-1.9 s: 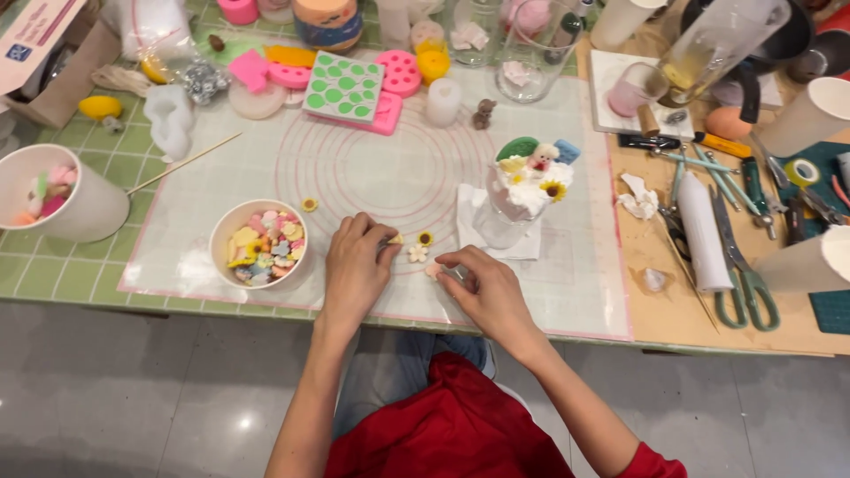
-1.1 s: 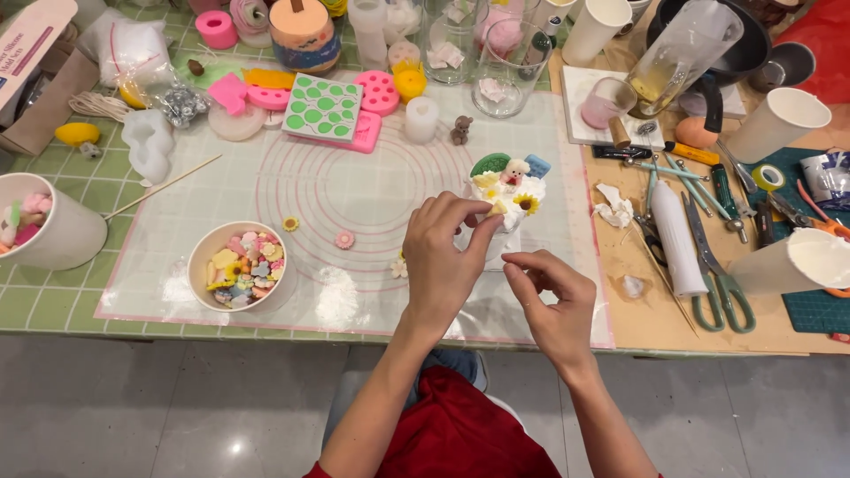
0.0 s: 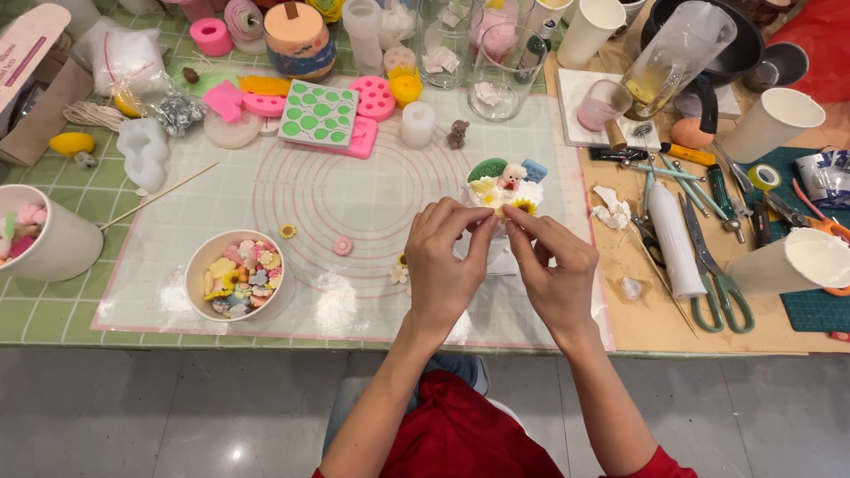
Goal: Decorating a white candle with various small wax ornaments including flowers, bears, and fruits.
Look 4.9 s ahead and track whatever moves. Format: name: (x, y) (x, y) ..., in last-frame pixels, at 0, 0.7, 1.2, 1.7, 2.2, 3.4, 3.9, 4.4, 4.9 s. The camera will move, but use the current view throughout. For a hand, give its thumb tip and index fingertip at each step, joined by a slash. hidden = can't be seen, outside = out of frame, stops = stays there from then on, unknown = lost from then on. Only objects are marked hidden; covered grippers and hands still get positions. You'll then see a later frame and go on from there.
left hand: (492, 220)/(489, 214) (494, 226)/(491, 214) (490, 224)/(490, 214) (491, 223)/(489, 215) (489, 223)/(488, 215) (491, 225)/(494, 213) (491, 225)/(494, 214) (493, 227)/(495, 214) (244, 243)/(239, 225)
right hand: (511, 227)/(507, 205) (541, 234)/(541, 215) (519, 235)/(515, 212) (518, 235)/(512, 211) (519, 235)/(511, 213) (524, 232)/(513, 210) (523, 230)/(512, 210) (526, 229)/(514, 208) (562, 239)/(564, 222)

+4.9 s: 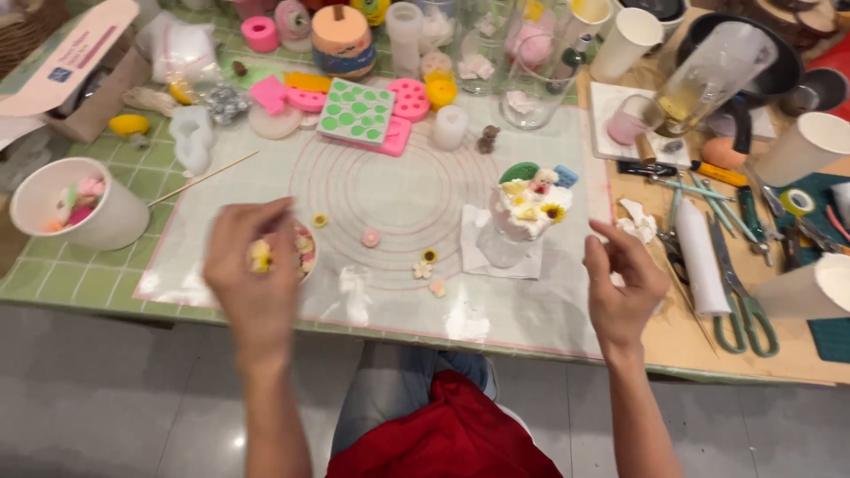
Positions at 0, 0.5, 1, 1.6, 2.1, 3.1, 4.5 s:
tiny yellow wax flower: hidden hidden (493, 202) (518, 197) (514, 184) (585, 187) (578, 192)
left hand: (287, 220)/(285, 201) (264, 252)/(261, 242) (486, 207)/(483, 201) (517, 201)/(508, 197) (514, 186)/(509, 181) (575, 185)/(578, 181) (576, 172)/(580, 167)
right hand: (589, 241)/(593, 224) (498, 292)/(495, 272) (507, 301)/(504, 283) (512, 309)/(508, 294) (540, 292)/(536, 276) (587, 198)/(588, 192) (586, 201)/(587, 194)

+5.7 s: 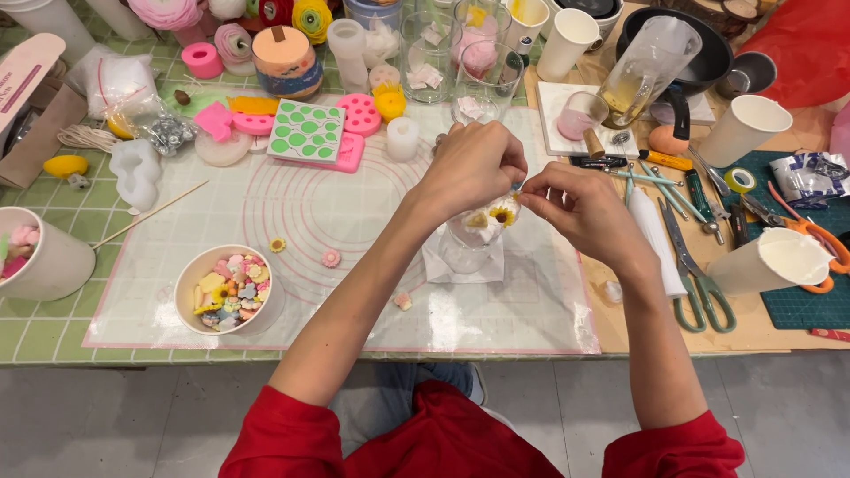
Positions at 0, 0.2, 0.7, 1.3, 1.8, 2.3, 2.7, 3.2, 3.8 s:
left hand: (512, 176)/(518, 174) (513, 177)/(518, 175) (503, 187)/(509, 195) (496, 194)/(500, 202) (495, 195)/(505, 202) (493, 199)/(503, 206) (495, 198)/(506, 207) (495, 144)/(478, 142) (517, 167)/(519, 134)
right hand: (524, 202)/(529, 196) (522, 202)/(528, 195) (528, 197)/(528, 191) (525, 190)/(523, 189) (524, 189)/(523, 189) (523, 189)/(521, 190) (523, 190)/(521, 191) (532, 195)/(529, 192) (516, 208)/(518, 171)

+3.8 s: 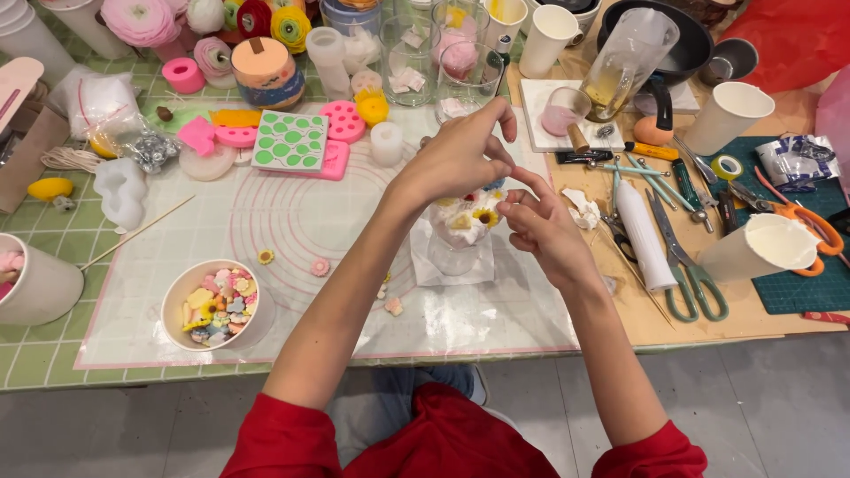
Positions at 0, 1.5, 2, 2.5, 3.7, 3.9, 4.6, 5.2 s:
left hand: (501, 169)/(502, 136) (494, 164)/(492, 132) (494, 178)/(496, 140) (494, 173)/(496, 140) (487, 170)/(492, 150) stops
right hand: (503, 209)/(504, 172) (514, 189)/(513, 186) (508, 200)/(512, 190) (505, 195)/(506, 191) stops

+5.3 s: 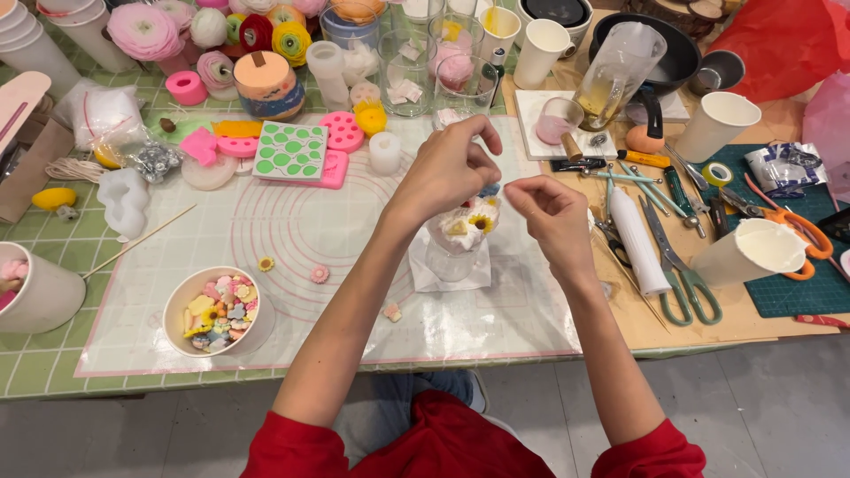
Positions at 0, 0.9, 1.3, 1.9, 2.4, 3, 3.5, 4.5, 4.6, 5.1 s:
crumpled white tissue: (590, 220) (590, 220) (590, 220) (590, 220) (590, 220) hidden hidden (561, 223) (563, 225) (569, 223)
left hand: (487, 173)/(490, 154) (476, 169)/(490, 140) (477, 169)/(491, 141) (479, 170)/(492, 141) (594, 250)/(612, 219) (560, 229)/(563, 223) (559, 234)/(560, 227) (168, 419)/(167, 383) (103, 409)/(97, 377) (200, 347)/(192, 325)
right hand: (510, 192)/(507, 194) (505, 200)/(482, 200) (514, 195)/(487, 198) (525, 201)/(495, 204) (642, 219)/(625, 217) (574, 237)/(576, 222) (572, 239)/(571, 229) (582, 226)/(582, 216) (577, 220)/(581, 211) (421, 345)/(415, 329)

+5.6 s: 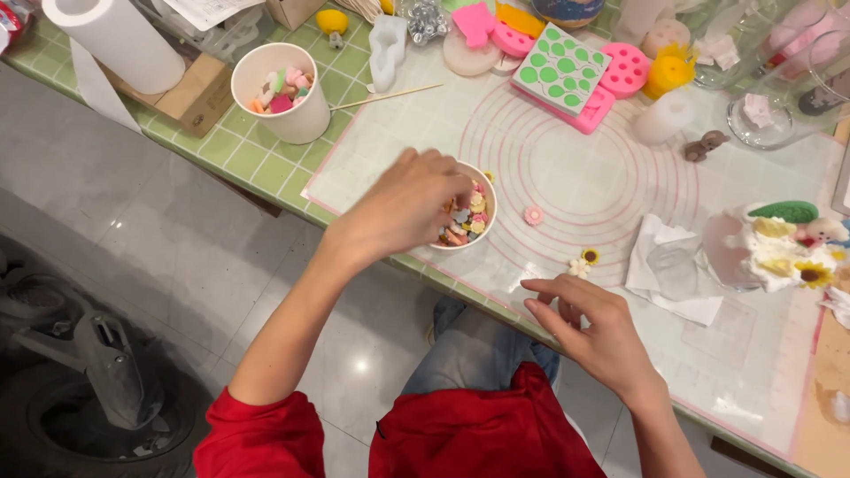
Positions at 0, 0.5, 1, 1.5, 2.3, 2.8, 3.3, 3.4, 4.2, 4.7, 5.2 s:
small pale blue wax flower: hidden hidden (554, 268) (577, 267) (757, 293) (790, 248) (787, 244) (787, 243) outside (849, 276) (849, 274)
left hand: (443, 214)/(453, 203) (463, 218)/(466, 203) (537, 274)/(548, 271) (508, 242)/(514, 212) (746, 296)/(750, 287) (779, 251)/(774, 243) (779, 249)/(775, 242) (778, 249)/(774, 243) outside outside outside
right hand: (531, 309)/(527, 288) (551, 300)/(545, 283) (550, 291)/(556, 246) (585, 278)/(584, 266) (735, 306)/(720, 285) (714, 343)/(701, 327) (709, 350)/(695, 339) (710, 352)/(695, 340) outside outside outside

